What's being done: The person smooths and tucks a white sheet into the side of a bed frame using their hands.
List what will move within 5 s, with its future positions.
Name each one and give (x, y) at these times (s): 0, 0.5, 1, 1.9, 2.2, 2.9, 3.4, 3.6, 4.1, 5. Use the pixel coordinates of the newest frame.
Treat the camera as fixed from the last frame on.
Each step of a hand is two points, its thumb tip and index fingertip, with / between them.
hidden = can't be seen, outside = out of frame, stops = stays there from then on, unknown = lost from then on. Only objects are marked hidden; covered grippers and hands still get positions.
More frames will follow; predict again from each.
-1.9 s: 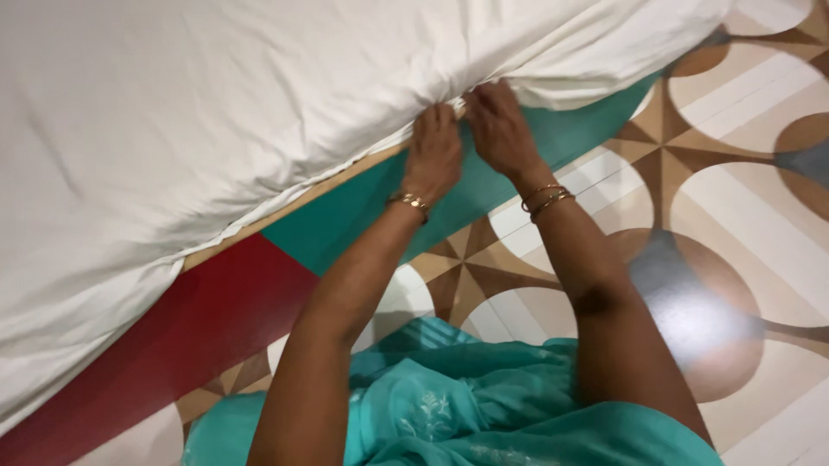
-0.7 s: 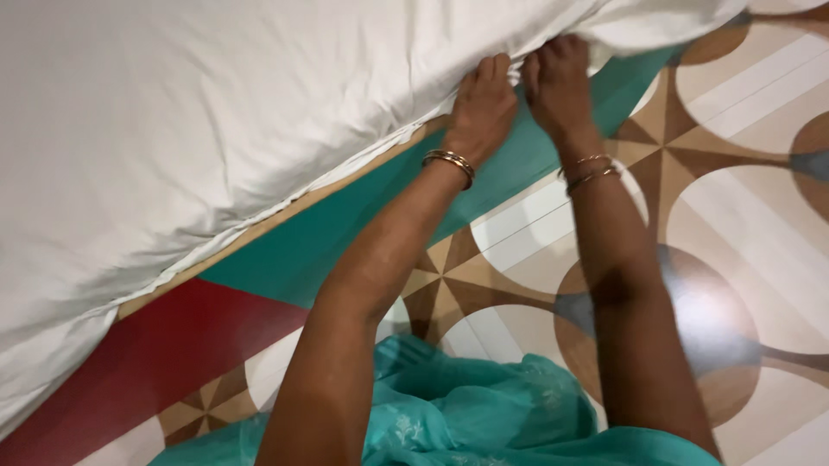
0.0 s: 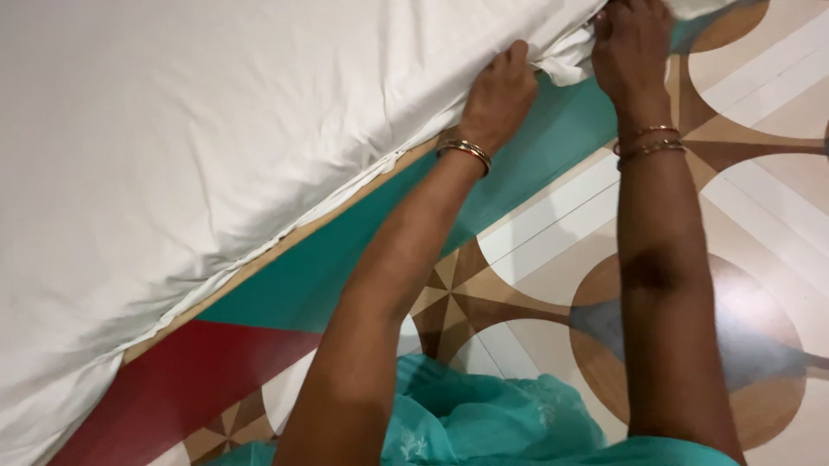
white bed sheet: (194, 123) (193, 151) (187, 140) (173, 157) (188, 173) (152, 186) (122, 194) (108, 203) (116, 225) (41, 317)
left hand: (517, 79)/(517, 74) (490, 112)/(502, 99) (478, 111)/(492, 94) (463, 125)/(467, 116) (486, 122)/(475, 112) (466, 171)/(440, 140) (399, 203)/(396, 161) (363, 235)/(344, 194) (347, 207)/(343, 188) (160, 312)/(135, 295)
right hand: (604, 18)/(601, 12) (614, 10)/outside (580, 18)/(578, 17) (525, 66)/(524, 60) (513, 72)/(515, 78) (461, 117)/(465, 108) (446, 150)/(437, 130) (383, 200)/(368, 186) (349, 194)/(347, 188) (174, 307)/(172, 314)

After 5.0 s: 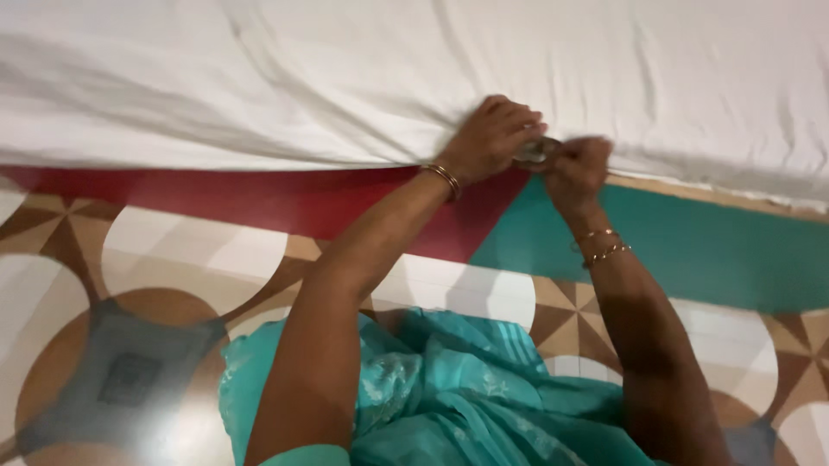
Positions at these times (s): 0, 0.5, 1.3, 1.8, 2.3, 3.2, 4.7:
white bed sheet: (453, 75) (455, 49) (454, 34) (455, 45) (430, 23) (410, 15) (450, 39)
left hand: (526, 148)/(543, 123) (389, 141)/(401, 138) (374, 135)/(378, 126) (386, 138)/(381, 126) (337, 135)/(335, 128) (212, 71)/(215, 74) (293, 127)/(287, 114)
right hand: (533, 154)/(539, 158) (473, 155)/(469, 141) (443, 151)/(425, 136) (408, 141)/(411, 134) (362, 155)/(357, 128) (332, 153)/(316, 118) (320, 149)/(296, 118)

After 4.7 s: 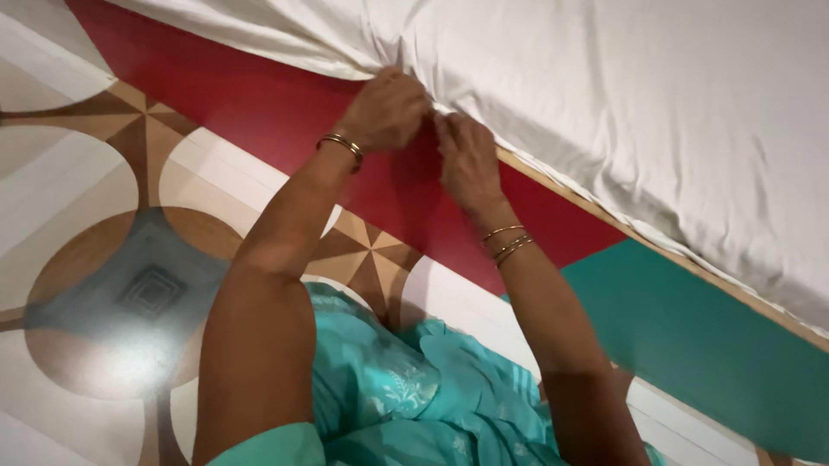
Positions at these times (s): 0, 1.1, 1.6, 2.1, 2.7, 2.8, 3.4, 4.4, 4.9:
white bed sheet: (615, 91) (623, 105) (635, 121) (589, 67) (480, 41) (457, 23) (532, 59) (396, 1) outside
left hand: (422, 114)/(424, 101) (480, 180)/(488, 145) (484, 167)/(490, 140) (515, 141)/(521, 90) (500, 124)/(527, 104) (488, 121)/(523, 100) (333, 64)/(345, 58) (302, 69)/(318, 45) outside
right hand: (443, 143)/(441, 108) (504, 179)/(512, 146) (494, 166)/(509, 141) (542, 145)/(576, 111) (574, 167)/(598, 144) (566, 160)/(594, 134) (377, 84)/(381, 35) (337, 77)/(338, 60) (301, 45)/(286, 22)

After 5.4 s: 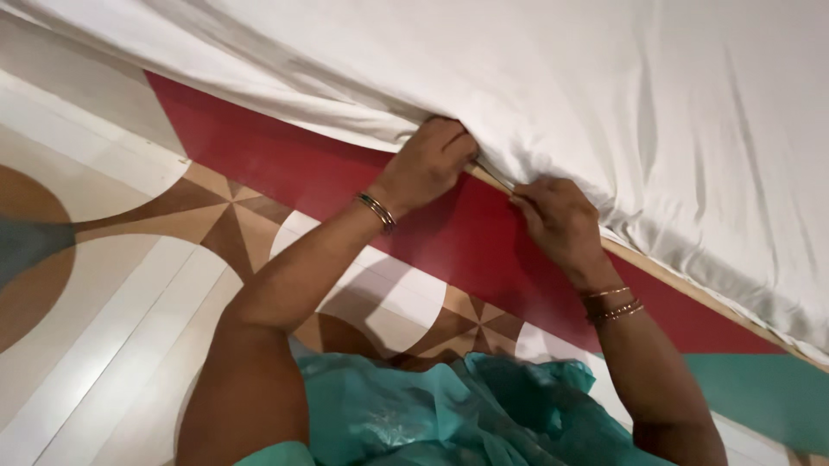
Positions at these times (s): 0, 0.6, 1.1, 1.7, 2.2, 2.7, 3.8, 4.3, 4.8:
white bed sheet: (570, 91) (547, 132) (566, 106) (599, 126) (615, 138) (638, 153) (621, 149) (607, 107) (622, 102)
left hand: (469, 159)/(471, 155) (478, 182)/(472, 165) (448, 180)/(465, 160) (462, 188)/(458, 152) (512, 230)/(520, 188) (535, 194)/(537, 174) (523, 164)/(520, 155) (334, 135)/(328, 118) (345, 109)/(351, 91)
right hand: (517, 201)/(520, 189) (486, 198)/(507, 172) (470, 197)/(480, 165) (467, 186)/(473, 155) (539, 235)/(547, 205) (540, 224)/(551, 199) (647, 202)/(647, 207) (580, 204)/(580, 202) (426, 157)/(416, 145)

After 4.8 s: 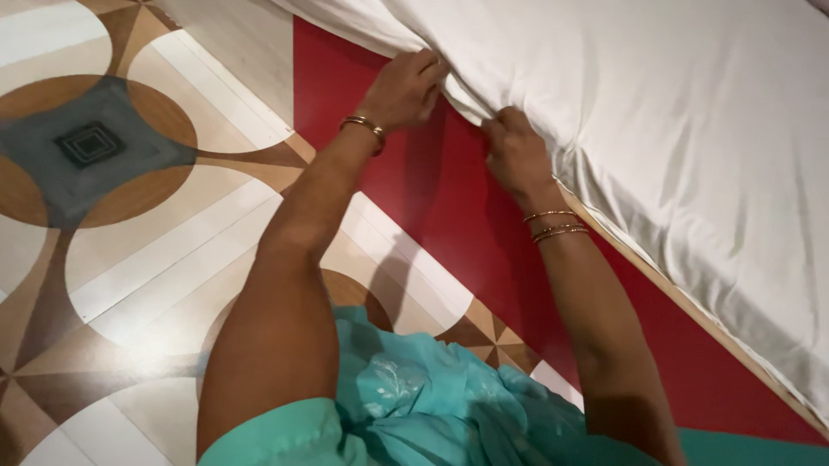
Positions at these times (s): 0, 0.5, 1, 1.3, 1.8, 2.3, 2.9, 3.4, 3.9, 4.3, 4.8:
white bed sheet: (667, 116) (657, 112) (662, 126) (659, 119) (661, 127) (674, 128) (689, 143) (687, 128) (644, 117) (613, 93) (639, 145)
left hand: (436, 86)/(445, 71) (444, 80)/(446, 74) (447, 90)/(446, 80) (433, 98)/(444, 80) (439, 87)/(445, 69) (458, 129)/(479, 112) (467, 86)/(483, 78) (456, 79)/(459, 79) (416, 93)/(426, 82) (416, 56)/(418, 45) (391, 69)/(405, 59)
right hand: (489, 137)/(484, 124) (478, 139)/(475, 109) (458, 143)/(473, 106) (439, 132)/(455, 89) (443, 126)/(456, 82) (474, 162)/(491, 125) (466, 165)/(488, 121) (481, 164)/(499, 127) (476, 155)/(488, 120) (436, 122)/(450, 82) (435, 117)/(450, 91)

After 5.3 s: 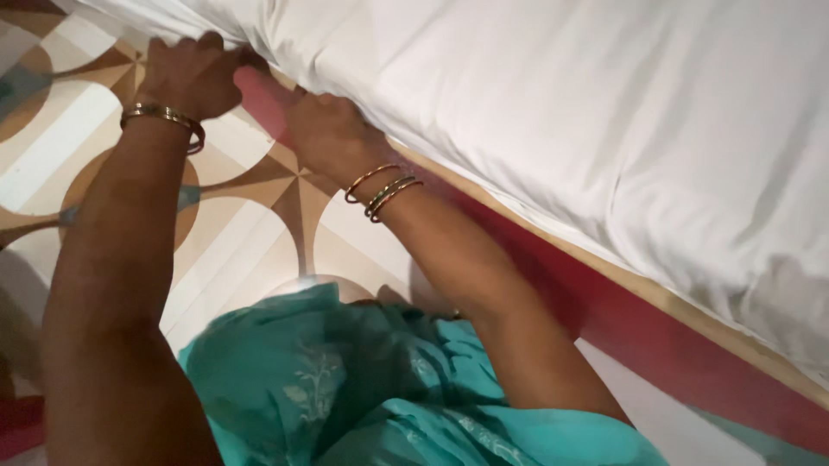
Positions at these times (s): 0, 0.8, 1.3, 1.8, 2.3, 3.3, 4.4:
white bed sheet: (596, 104) (400, 40) outside outside (284, 17) outside outside
left hand: (236, 80)/(256, 60) (228, 79)/(241, 64) (256, 75)/(260, 64) (259, 83)/(261, 56) (249, 72)/(251, 53) (204, 23)/(200, 13) outside
right hand: (309, 134)/(303, 103) (295, 126)/(303, 85) (252, 97)/(244, 57) (292, 96)/(289, 68) (266, 89)/(268, 59) (243, 80)/(227, 53) (181, 28)/(141, 0)

